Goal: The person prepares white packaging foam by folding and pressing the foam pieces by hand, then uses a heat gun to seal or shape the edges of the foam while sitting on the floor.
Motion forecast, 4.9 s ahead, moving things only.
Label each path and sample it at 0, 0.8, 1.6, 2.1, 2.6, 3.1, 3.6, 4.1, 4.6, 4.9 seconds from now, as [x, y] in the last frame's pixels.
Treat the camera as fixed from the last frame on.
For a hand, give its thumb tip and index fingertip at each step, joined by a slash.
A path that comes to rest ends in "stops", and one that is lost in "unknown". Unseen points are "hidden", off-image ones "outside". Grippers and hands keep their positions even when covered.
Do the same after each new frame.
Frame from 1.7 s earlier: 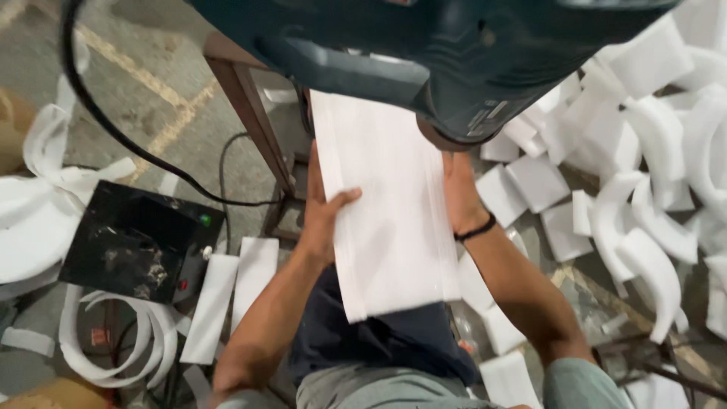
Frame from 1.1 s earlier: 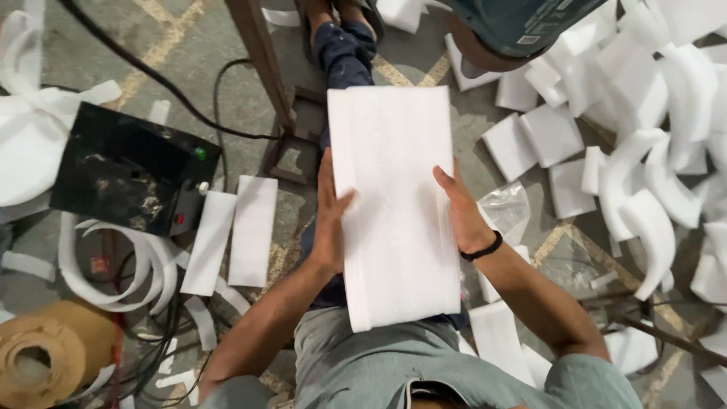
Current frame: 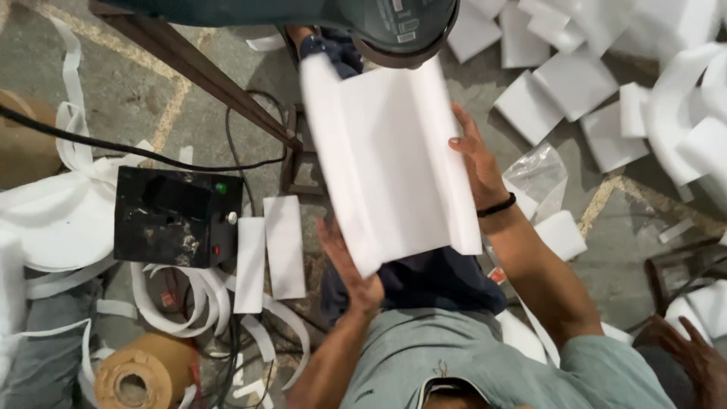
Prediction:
white U-shaped foam channel: [392, 165] [376, 126] [381, 90] [367, 201] [427, 194] [505, 106] [537, 53] [552, 116] [548, 143] [572, 140]
left hand: [341, 265]/[322, 214] [382, 213]/[357, 201] [386, 163]/[372, 146] [413, 275]/[415, 254] [373, 209]/[361, 176] [402, 99]/[428, 88] [410, 59]/[454, 46] [437, 149]/[423, 115] [437, 134]/[462, 130] [432, 141]/[452, 140]
right hand: [452, 139]/[445, 104] [441, 179]/[421, 170] [466, 118]/[436, 89] [444, 203]/[421, 190] [467, 236]/[460, 187] [566, 154]/[535, 125] [598, 104]/[570, 85] [505, 201]/[535, 120] [536, 206]/[529, 153] [531, 221]/[522, 183]

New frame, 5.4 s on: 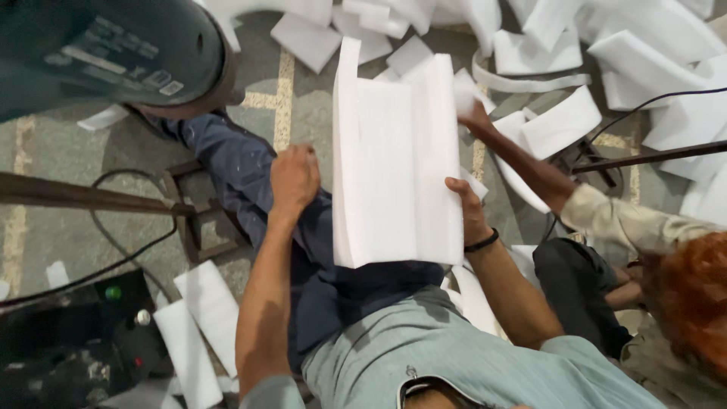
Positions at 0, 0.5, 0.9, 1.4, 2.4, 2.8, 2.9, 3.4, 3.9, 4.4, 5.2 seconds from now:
white U-shaped foam channel: [398, 165] [412, 168] [449, 179] [566, 142] stops
left hand: [317, 164]/[311, 157] [354, 209]/[337, 201] [357, 214]/[333, 207] [356, 211]/[332, 206] [359, 208]/[338, 206] [362, 206]/[339, 206] [362, 205]/[339, 205] [364, 203]/[340, 202] [359, 201]/[338, 200] stops
right hand: [450, 181]/[420, 171] [457, 167]/[428, 161] [489, 189]/[465, 197] [480, 192]/[456, 200] [381, 188]/[378, 176] [371, 191]/[368, 174] [372, 192]/[368, 173] [511, 309]/[456, 290] [529, 359]/[488, 364] [565, 342]/[529, 353] [465, 325]/[455, 350]

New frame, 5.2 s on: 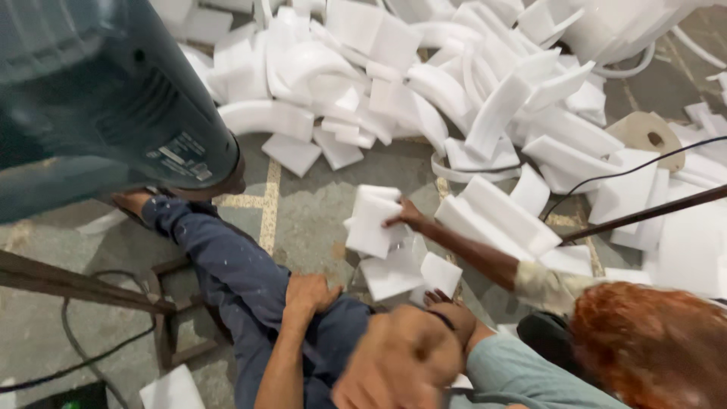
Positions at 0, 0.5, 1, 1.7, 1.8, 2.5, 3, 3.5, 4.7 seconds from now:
left hand: [341, 288]/[320, 289] [332, 291]/[314, 293] [307, 278]/[300, 275] [301, 301]/[259, 291] [300, 306]/[257, 294] [330, 367]/[326, 354] [351, 368]/[346, 360] [336, 375]/[333, 364] [337, 391]/[314, 354]
right hand: [425, 385]/outside [307, 386]/[303, 383] [443, 290]/[416, 276] outside outside [411, 310]/[416, 310] [409, 309]/[411, 297] [408, 295]/[412, 282] [459, 230]/[469, 220]

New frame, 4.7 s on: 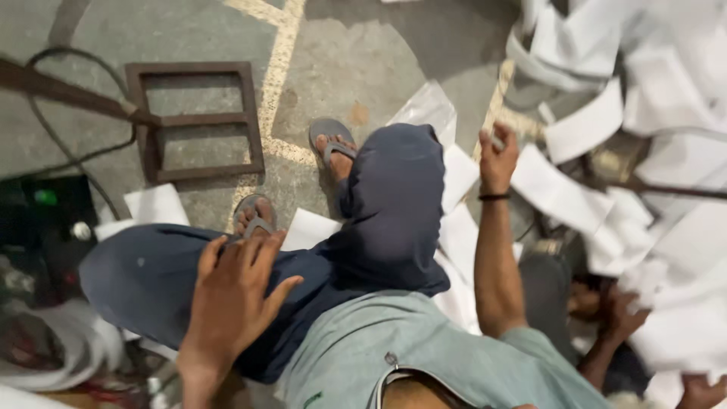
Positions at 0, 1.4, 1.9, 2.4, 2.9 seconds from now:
left hand: [296, 278]/[279, 234] [319, 243]/[308, 214] [260, 243]/[236, 231] [257, 238]/[235, 238] [253, 233]/[227, 230]
right hand: [477, 135]/[493, 127] [489, 150]/[544, 153] [445, 49]/outside [421, 27]/outside [443, 10]/outside

